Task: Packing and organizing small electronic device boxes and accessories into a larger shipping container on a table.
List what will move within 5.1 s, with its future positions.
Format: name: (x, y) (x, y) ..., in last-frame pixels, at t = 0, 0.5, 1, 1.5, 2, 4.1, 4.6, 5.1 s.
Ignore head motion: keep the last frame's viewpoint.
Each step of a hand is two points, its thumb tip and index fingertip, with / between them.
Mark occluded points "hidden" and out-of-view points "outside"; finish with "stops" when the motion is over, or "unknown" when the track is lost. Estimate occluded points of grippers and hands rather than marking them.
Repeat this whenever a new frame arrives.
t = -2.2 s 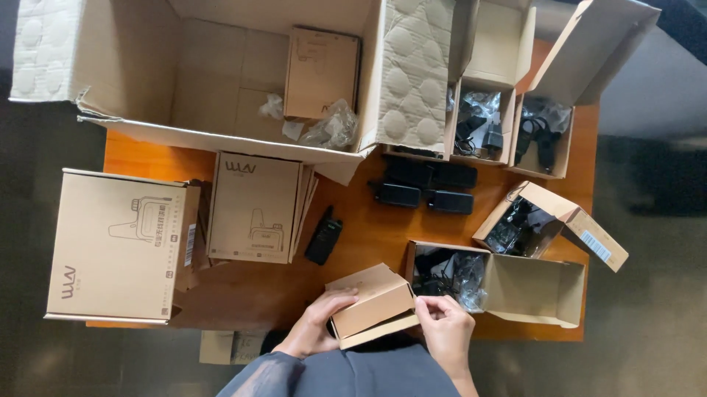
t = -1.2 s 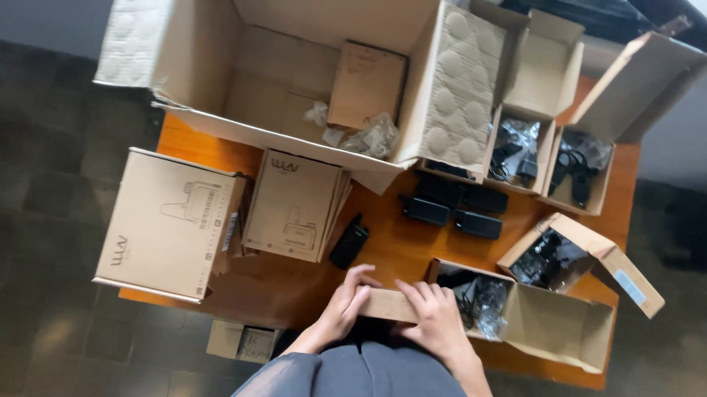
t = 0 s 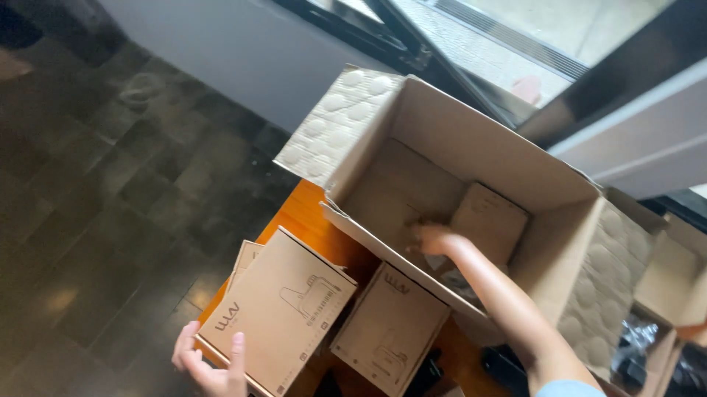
wide WLN radio box: (278, 311) (280, 311) (331, 286) (435, 198) (393, 188) (414, 191) (414, 191) hidden
WLN box marked HT: (337, 329) (337, 329) (337, 329) (337, 329) (291, 302) hidden hidden (208, 351)
wide WLN radio box: (245, 260) (245, 260) (245, 260) (245, 260) (245, 260) (333, 225) (428, 201) (389, 188)
crumpled clear plastic bag: (464, 281) (472, 289) (479, 283) stops
left hand: (240, 338)/(198, 328) (224, 329)/(196, 321) (248, 329)/(251, 302) (263, 314)/(236, 296) (284, 325)/(242, 302) unknown
right hand: (414, 251)/(410, 229) (469, 279)/(477, 286) (372, 340)/(392, 276) (458, 207)/(458, 208) (401, 203)/(402, 211) (382, 238)/(404, 213) (448, 198)/(471, 207) (414, 191)/(428, 180)

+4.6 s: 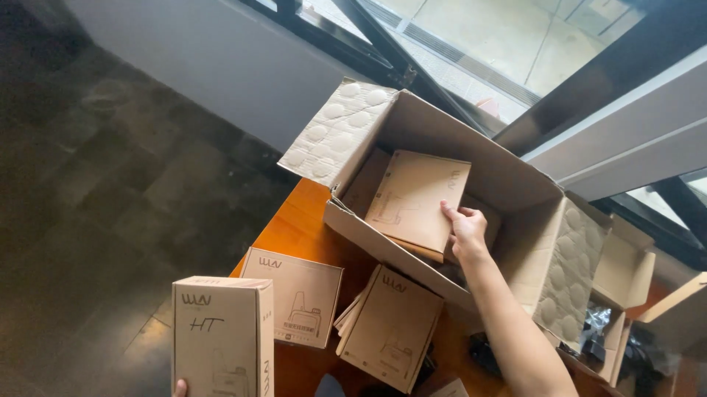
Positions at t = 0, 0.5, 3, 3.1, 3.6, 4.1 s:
WLN box marked HT: hidden (216, 353) (331, 269) (362, 234) (472, 126) (428, 124)
wide WLN radio box: (420, 202) (384, 189) hidden hidden hidden hidden
wide WLN radio box: (292, 296) (292, 296) (292, 296) (292, 296) (383, 195) (379, 195)
right hand: (439, 198)/(458, 207) (411, 192)/(421, 182) (465, 182)/(438, 167) (490, 220)/(463, 160) (488, 148)/(519, 109) (439, 137)/(452, 107)

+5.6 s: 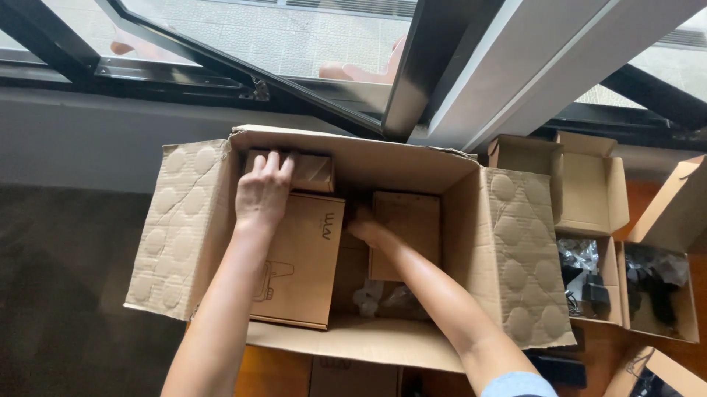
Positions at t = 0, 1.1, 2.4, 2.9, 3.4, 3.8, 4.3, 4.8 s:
small brown WLN box: (405, 234) (400, 242) (371, 240) (374, 190) (368, 192) (371, 179) stops
small WLN radio box: (353, 378) (353, 378) (353, 378) (353, 378) (356, 396) outside (413, 271) (373, 203)
left hand: (282, 180)/(287, 165) outside outside outside outside outside outside outside/(302, 395)
right hand: (342, 232)/(345, 219) (382, 247)/(379, 244) (386, 233)/(393, 220) (390, 212)/(399, 191) (396, 220)/(418, 198) outside (458, 381)/(468, 318) (387, 231)/(378, 196)

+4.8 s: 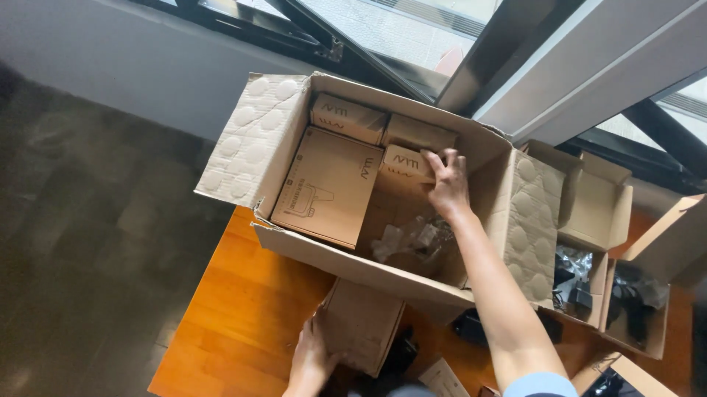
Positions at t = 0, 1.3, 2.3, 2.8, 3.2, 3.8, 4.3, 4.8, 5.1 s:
small WLN radio box: (361, 325) (334, 374) (411, 194) stops
WLN box marked CHARGER: hidden (368, 312) (353, 335) (314, 390) outside (440, 323) (405, 227) (401, 211) (402, 212)
left hand: (341, 356)/(317, 308) outside/(280, 368) (353, 355)/(321, 306) outside/(281, 369) unknown
right hand: (423, 187)/(425, 153) (374, 374)/(381, 335) (443, 211)/(441, 186) (360, 345)/(360, 356) outside/(350, 360) (476, 382)/(513, 333) (423, 250)/(425, 223) (430, 221)/(421, 186) (451, 271)/(471, 258)

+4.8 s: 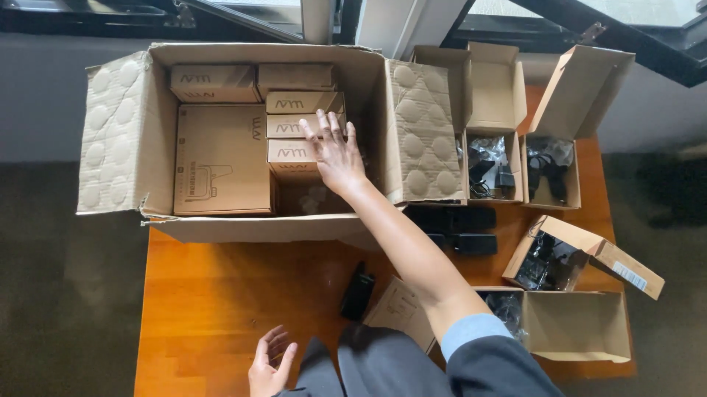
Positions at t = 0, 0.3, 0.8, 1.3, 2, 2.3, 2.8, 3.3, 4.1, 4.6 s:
small brown cardboard box: (400, 315) (400, 315) (386, 318) (424, 312) (301, 187) (298, 180) stops
left hand: (293, 346)/(281, 329) (319, 346)/(308, 327) (366, 345)/(363, 356) (367, 334)/(371, 321) (318, 315)/(312, 296) (329, 279)/(316, 257) (357, 207)/(332, 182) (362, 207)/(336, 184) (366, 209)/(336, 178) (339, 222)/(334, 182)
right hand: (328, 154)/(303, 121) (328, 189)/(336, 169) (406, 310)/(423, 302) (460, 342)/(458, 297) (324, 196)/(314, 173) (320, 194)/(301, 153) (476, 197)/(495, 184) (453, 208)/(476, 190) (509, 233)/(535, 218) (474, 298)/(479, 272)

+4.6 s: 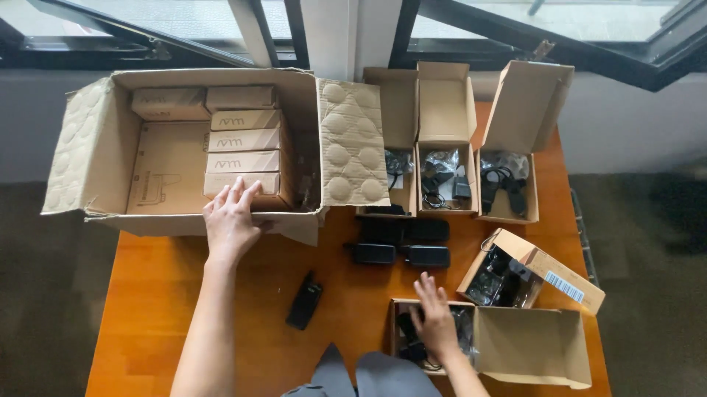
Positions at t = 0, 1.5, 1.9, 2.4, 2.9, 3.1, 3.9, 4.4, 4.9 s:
large cardboard shipping carton: (210, 152) (191, 183) (201, 155) (210, 161) (211, 161) (208, 158) (212, 151) (219, 167) (219, 160)
left hand: (265, 224)/(259, 187) (68, 318)/(98, 282) (225, 233)/(194, 191) (118, 215)/(73, 209) (138, 214)/(128, 204) (142, 213)/(138, 204) (73, 194)/(100, 203) (83, 222)/(106, 244) (80, 218)/(102, 242)
right hand: (413, 308)/(416, 281) (327, 193)/(314, 179) (314, 208)/(311, 185) (296, 219)/(300, 192) (293, 218)/(296, 193) (294, 217)/(299, 192) (264, 127)/(287, 101) (271, 56)/(283, 73) (271, 49)/(279, 49)

